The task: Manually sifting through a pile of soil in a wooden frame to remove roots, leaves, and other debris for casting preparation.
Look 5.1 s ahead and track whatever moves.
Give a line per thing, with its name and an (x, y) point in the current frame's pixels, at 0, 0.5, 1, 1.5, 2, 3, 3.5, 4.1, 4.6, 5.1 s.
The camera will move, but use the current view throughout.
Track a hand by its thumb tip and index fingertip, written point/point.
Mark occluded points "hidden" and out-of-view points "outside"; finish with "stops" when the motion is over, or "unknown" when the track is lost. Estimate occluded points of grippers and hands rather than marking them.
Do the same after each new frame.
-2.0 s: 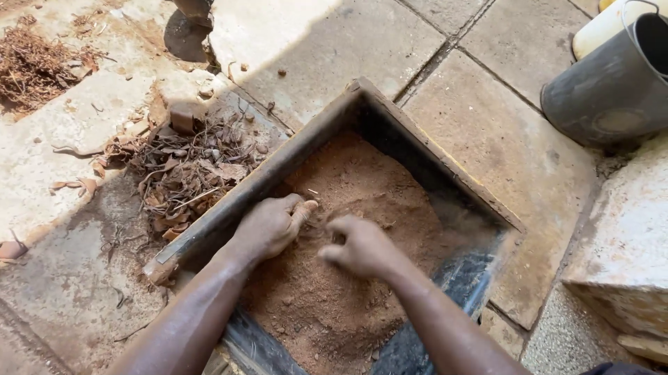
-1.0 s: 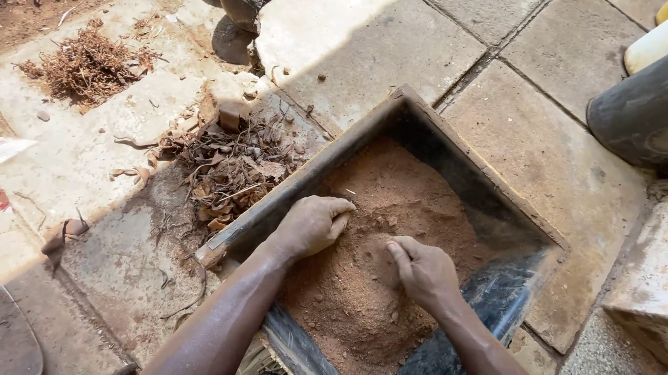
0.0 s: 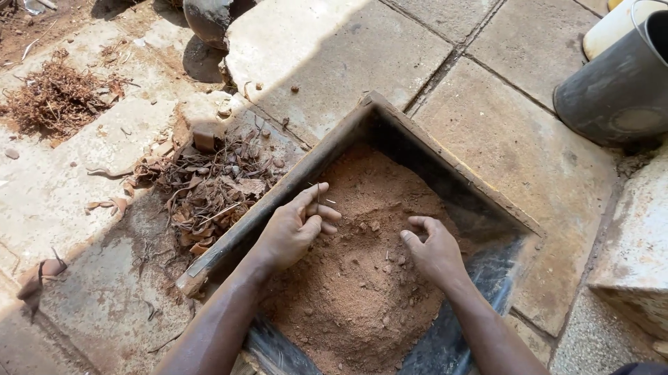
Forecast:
pile of reddish-brown soil: (360, 258) (347, 259) (357, 254) (355, 260) (348, 263) (349, 259) (349, 259) (358, 251) (352, 252) (355, 244)
left hand: (313, 218)/(321, 180) (252, 185)/(238, 145) (291, 243)/(285, 236) (315, 237)/(299, 243) (343, 233)/(343, 242) (313, 208)/(314, 216) (335, 253)/(335, 236) (341, 241)/(328, 245) (343, 222)/(320, 241) (304, 214)/(312, 208)
right hand: (405, 240)/(412, 225) (412, 204)/(409, 192) (414, 240)/(436, 244) (388, 236)/(404, 250) (376, 239)/(376, 245) (369, 284)/(375, 267) (402, 249)/(387, 236) (397, 229)/(391, 231) (372, 191)/(375, 177) (389, 241)/(387, 251)

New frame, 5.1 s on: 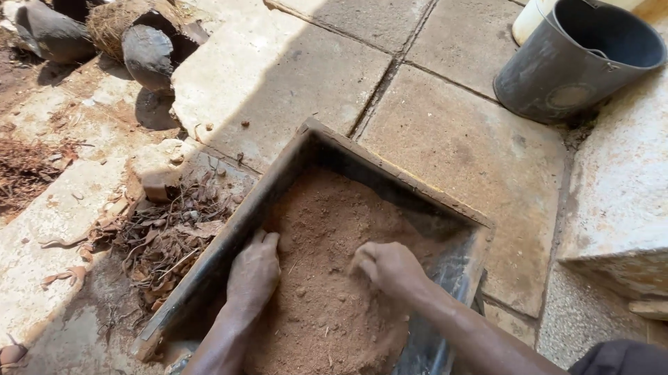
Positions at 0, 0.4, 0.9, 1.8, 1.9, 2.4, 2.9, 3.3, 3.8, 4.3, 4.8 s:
pile of reddish-brown soil: (324, 273) (329, 266) (331, 281) (324, 286) (324, 286) (326, 280) (317, 290) stops
left hand: (269, 251)/(277, 243) (280, 255)/(283, 245) (283, 249)/(281, 233) (321, 264)/(328, 257) (285, 242)/(290, 234) (287, 252)/(295, 238) (285, 261)/(295, 245) (288, 263)/(297, 247) (203, 221)/(214, 211) (210, 241)/(190, 217) (192, 237)/(190, 221)
right hand: (358, 263)/(357, 273) (328, 264)/(324, 256) (377, 228)/(396, 249) (332, 241)/(339, 292) (347, 227)/(346, 269) (361, 269)/(353, 264) (400, 245)/(387, 235) (366, 277)/(368, 275) (328, 323)/(333, 333) (358, 334)/(362, 331) (359, 320)/(353, 320)

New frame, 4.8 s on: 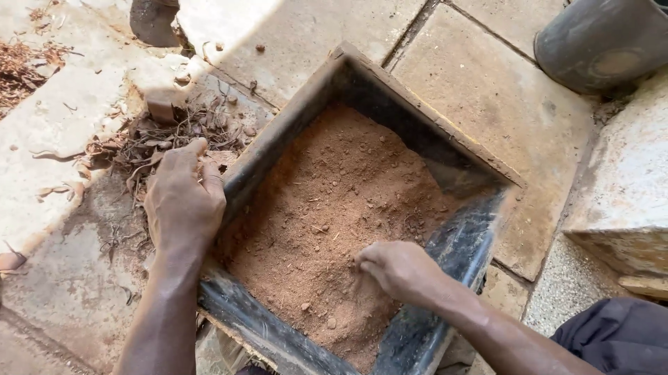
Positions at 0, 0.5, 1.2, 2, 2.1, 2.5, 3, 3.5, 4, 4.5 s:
left hand: (208, 161)/(205, 144) (332, 246)/(345, 237) (204, 165)/(177, 132) (203, 170)/(179, 138) (203, 170)/(179, 140) (200, 170)/(191, 148) (206, 170)/(202, 154) (201, 168)/(202, 155) (195, 168)/(194, 149) (201, 169)/(199, 154)
right hand: (368, 265)/(361, 264) (362, 243)/(347, 193) (288, 284)/(293, 291) (294, 292)/(296, 284) (329, 258)/(329, 257) (329, 237)/(350, 255) (280, 280)/(289, 277) (277, 274)/(277, 268) (273, 277)/(280, 281) (304, 274)/(334, 293)

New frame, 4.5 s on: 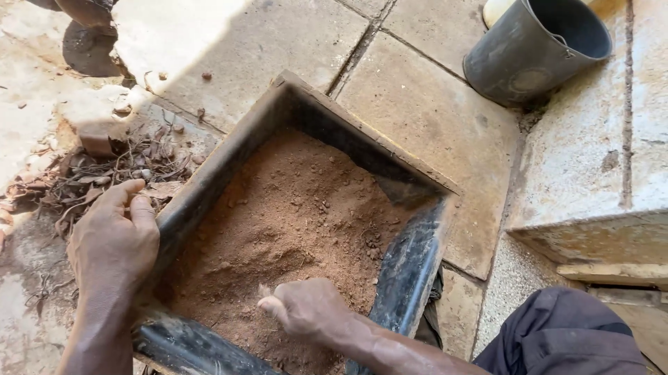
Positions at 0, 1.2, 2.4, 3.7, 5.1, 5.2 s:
pile of reddish-brown soil: (287, 240) (279, 256) (288, 248) (279, 257) (285, 250) (285, 250)
handful of small debris bits: hidden hidden hidden (311, 318) (332, 315) (324, 319)
left hand: (140, 199)/(137, 184) (142, 205)/(143, 190) (150, 199)/(150, 187) stops
right hand: (261, 297)/(295, 313) (336, 209)/(358, 240) (307, 288)/(314, 287) (347, 269)/(349, 257) (348, 315)/(337, 325) (333, 314)/(328, 322)

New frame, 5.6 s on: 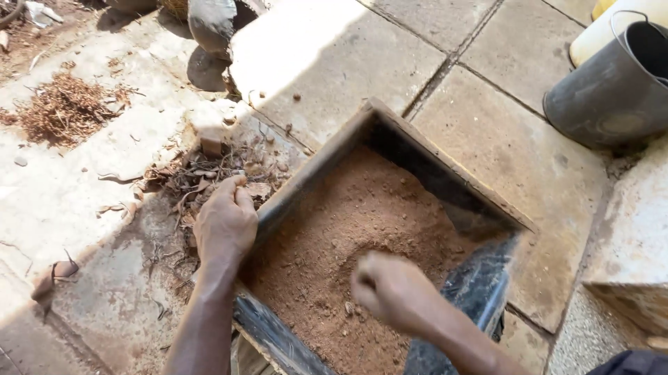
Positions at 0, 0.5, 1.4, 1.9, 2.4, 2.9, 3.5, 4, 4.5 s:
pile of reddish-brown soil: (355, 250) (355, 250) (359, 251) (363, 251) (357, 255) (357, 255) (347, 261) stops
left hand: (239, 189)/(238, 175) (249, 186)/(250, 178) (256, 195)/(258, 187) (256, 196)/(258, 186) (258, 195)/(258, 185) (252, 198)/(251, 188) (252, 197)/(251, 188) (252, 194)/(251, 186) (245, 203)/(246, 194)
right hand: (360, 292)/(361, 298) outside (368, 304)/(375, 304) (379, 278)/(377, 291) (427, 229)/(404, 228) (336, 228)/(335, 199) (404, 239)/(415, 242) (384, 295)/(385, 287) (350, 281)/(345, 267)

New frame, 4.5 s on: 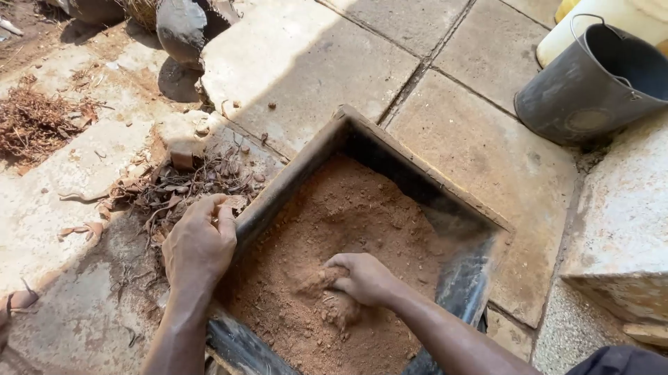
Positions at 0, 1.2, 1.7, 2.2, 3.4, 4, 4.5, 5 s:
pile of reddish-brown soil: (334, 262) (350, 264) (346, 270) (350, 270) (348, 256) (347, 259) (355, 265) (355, 265)
small pale stone: hidden (366, 290) (366, 290) (366, 290) (366, 290) (366, 290) (361, 268) (356, 246)
left hand: (226, 211)/(227, 201) (310, 236)/(306, 241) (316, 231)/(310, 236) (314, 230)/(315, 228) (316, 224)/(322, 223) (315, 224)/(321, 224) (315, 225)/(320, 226) (351, 248)/(365, 238)
right hand: (337, 285)/(332, 272) (400, 223)/(389, 238) (351, 243)/(355, 226) (417, 220)/(414, 231) (391, 231)/(393, 238) (385, 233)/(387, 229) (364, 272)/(358, 264) (362, 247)/(357, 250)

